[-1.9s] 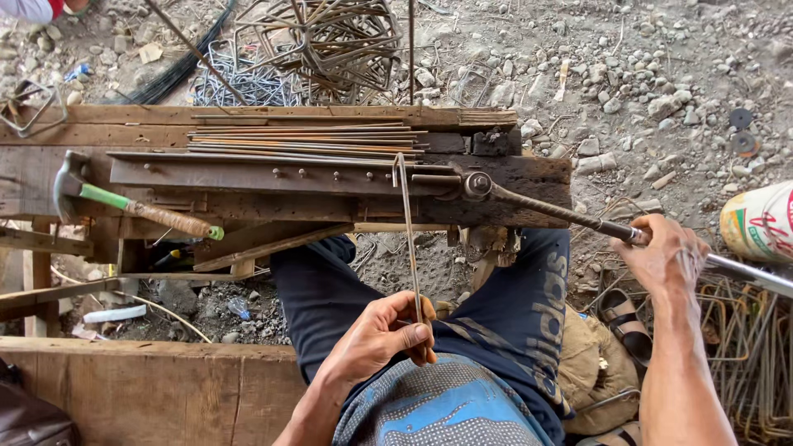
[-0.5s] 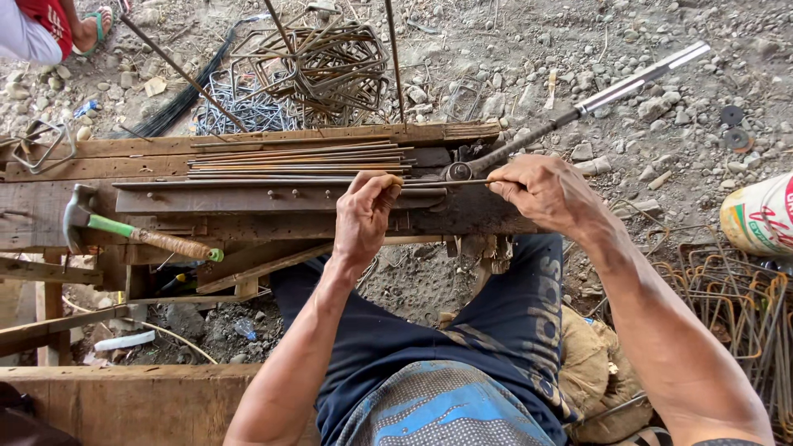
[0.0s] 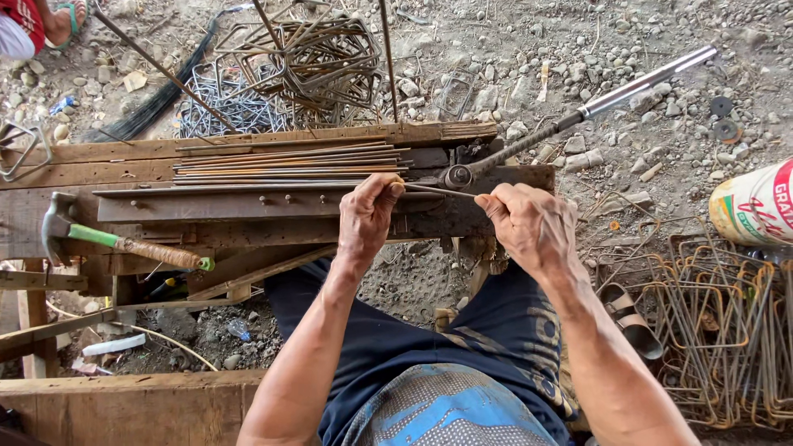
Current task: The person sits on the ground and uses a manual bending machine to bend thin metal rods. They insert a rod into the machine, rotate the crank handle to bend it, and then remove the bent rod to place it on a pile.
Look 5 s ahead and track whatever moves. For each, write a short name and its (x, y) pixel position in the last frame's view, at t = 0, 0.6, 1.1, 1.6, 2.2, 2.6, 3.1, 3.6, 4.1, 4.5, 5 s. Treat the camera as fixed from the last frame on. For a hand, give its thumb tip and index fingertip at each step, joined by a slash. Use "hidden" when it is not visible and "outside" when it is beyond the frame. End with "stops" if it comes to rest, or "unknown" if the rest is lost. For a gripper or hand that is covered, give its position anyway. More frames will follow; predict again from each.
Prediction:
bender lever with chrome handle: (582, 114) (582, 114) (582, 114) (553, 98) (585, 106) (614, 176) (621, 286) (621, 263) (621, 243) (626, 243) (622, 251)
thin metal rod: (434, 190) (429, 163) (456, 192) (455, 190) (458, 193) (455, 208) (448, 223) (447, 220) (448, 216) (451, 216) (411, 245)
left hand: (399, 184)/(404, 185) (390, 206)/(387, 179) (404, 228)/(397, 201) (395, 226)/(388, 199) (392, 226)/(385, 202) (391, 237)/(383, 219) (452, 276)/(463, 271) (453, 290)/(459, 290) (456, 290)/(460, 279) (442, 260)/(453, 254) (435, 316)/(440, 314)
right hand: (478, 193)/(499, 216) (493, 177)/(506, 192) (481, 195)/(486, 200) (547, 132)/(526, 114) (566, 136)/(579, 122) (588, 179)/(624, 191) (591, 272)/(614, 279) (589, 254)/(614, 264) (593, 234)/(614, 240) (599, 236)/(616, 244) (581, 252)/(603, 222)

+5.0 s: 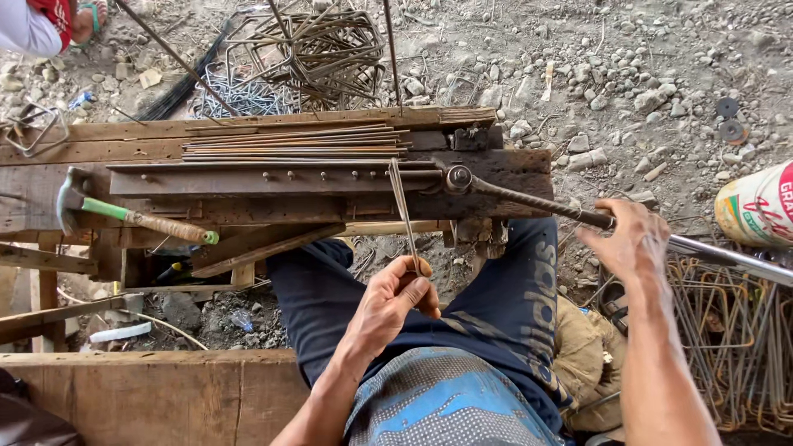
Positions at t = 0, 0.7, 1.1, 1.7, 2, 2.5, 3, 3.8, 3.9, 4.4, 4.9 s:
bender lever with chrome handle: (612, 223) (573, 71) (573, 71) (573, 71) (573, 71) (573, 71) (573, 71) (573, 71) (568, 41) (582, 68) (590, 88)
thin metal rod: (404, 211) (396, 205) (406, 166) (416, 145) (416, 139) (412, 157) (419, 180) (419, 180) (419, 179) (420, 182) (417, 187)
left hand: (426, 279)/(430, 277) (442, 274)/(446, 263) (374, 163)/(383, 151) (379, 144)/(384, 144) (378, 141)/(383, 144) (368, 136)/(373, 120) (427, 227)/(426, 199) (434, 220)/(441, 204) (432, 221)/(439, 206) (430, 223)/(441, 204) (436, 222)/(427, 227)
right hand: (575, 232)/(597, 203) (407, 241)/(408, 235) (428, 166)/(426, 164) (440, 95)/(448, 97) (447, 79)/(455, 88) (465, 131)/(471, 145) (468, 158)/(467, 170) (511, 120)/(514, 124) (535, 114)/(527, 89) (594, 98)/(598, 101) (591, 117)/(592, 110)

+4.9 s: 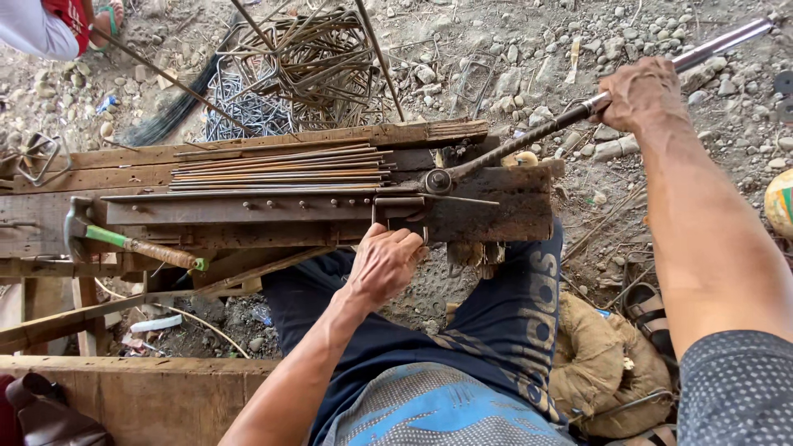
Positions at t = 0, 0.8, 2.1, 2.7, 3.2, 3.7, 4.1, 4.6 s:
bender lever with chrome handle: (589, 108) (618, 323) (612, 273) (605, 263) (615, 207) (577, 95) (575, 91) (609, 145)
left hand: (424, 247)/(415, 252) (425, 245)/(417, 251) (392, 246)/(388, 237) (421, 251)/(416, 224) (422, 251)/(418, 216) (427, 252)/(426, 217) (424, 250)/(427, 217) (422, 244)/(423, 212)
right hand: (610, 115)/(612, 107) (604, 287)/(629, 296) (629, 263)/(640, 270) (633, 253)/(637, 265) (642, 200)/(649, 216) (591, 94)/(605, 102) (587, 92)/(597, 94) (614, 135)/(631, 150)

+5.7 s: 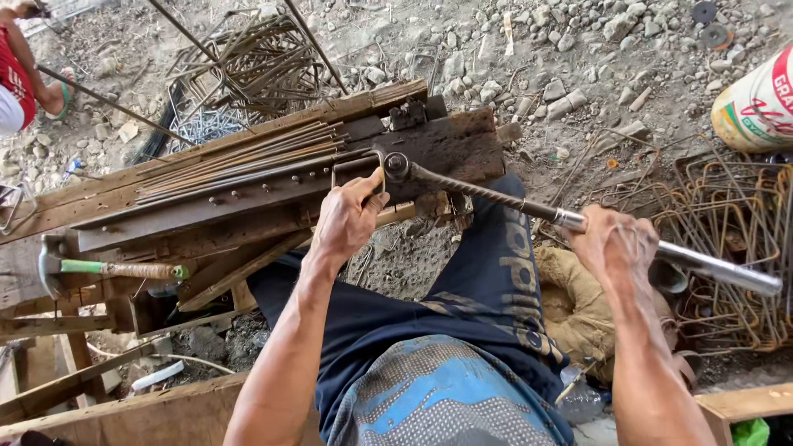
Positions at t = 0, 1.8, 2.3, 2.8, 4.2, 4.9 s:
bender lever with chrome handle: (560, 217) (436, 168) hidden hidden (546, 82) (523, 59)
thin metal rod: (357, 180) outside outside hidden hidden hidden
thin metal rod: hidden hidden hidden (221, 169) (289, 180) (286, 179)
left hand: (387, 193)/(381, 168) outside outside (177, 165)/(178, 154) (264, 186)/(263, 182) (259, 186)/(262, 176)

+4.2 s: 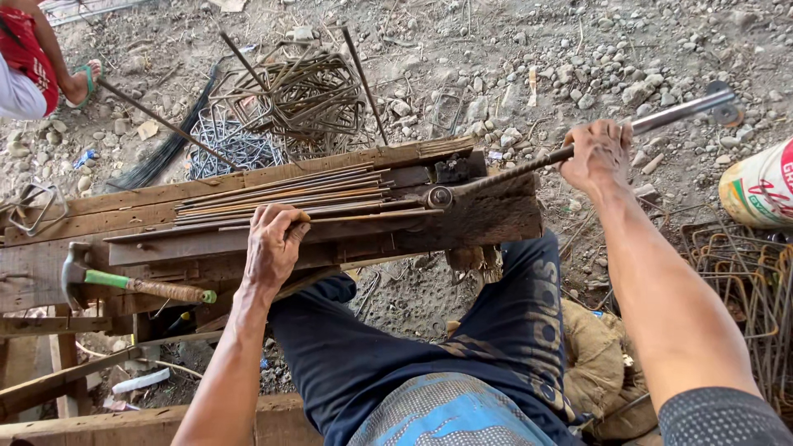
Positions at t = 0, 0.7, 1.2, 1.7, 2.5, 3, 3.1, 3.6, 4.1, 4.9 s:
bender lever with chrome handle: (580, 147) (561, 124) (546, 112) (541, 111) (539, 112) (538, 112) (537, 112) (550, 116) (550, 118) (589, 162)
right hand: (564, 162)/(567, 148) (547, 134)/(551, 128) (539, 118)/(541, 118) (530, 118)/(533, 119) (531, 119)/(531, 117) (527, 123)/(530, 119) (526, 123)/(531, 118) (549, 117)/(567, 118) (564, 118)/(568, 124) (587, 175)/(604, 178)

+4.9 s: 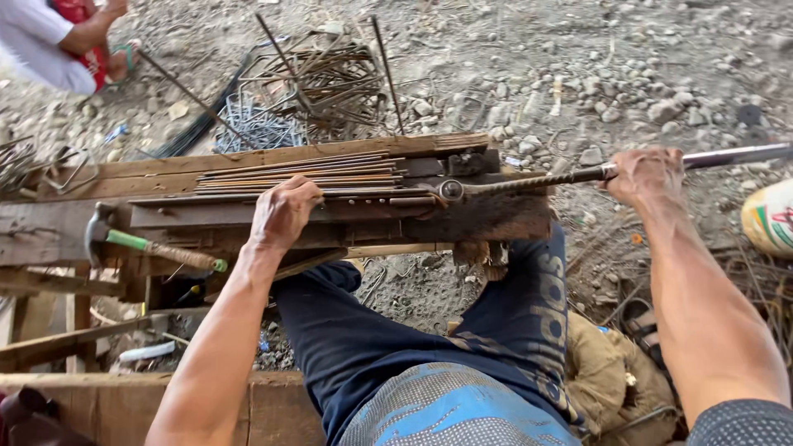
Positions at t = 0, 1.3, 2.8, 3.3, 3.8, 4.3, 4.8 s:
bender lever with chrome handle: (606, 171) (616, 206) (557, 112) (557, 112) (557, 112) (552, 110) (573, 124)
thin metal rod: (337, 198) (340, 203) (541, 214) (491, 196) stops
left hand: (321, 198)/(319, 197) (312, 204)/(320, 201) (364, 239)/(370, 227) (388, 213)/(388, 197) stops
right hand: (602, 183)/(619, 187) (595, 217)/(615, 185) (568, 228)/(565, 227) (539, 198)/(538, 196) (537, 200)/(535, 198) (550, 141)/(545, 111) (579, 110)/(570, 111)

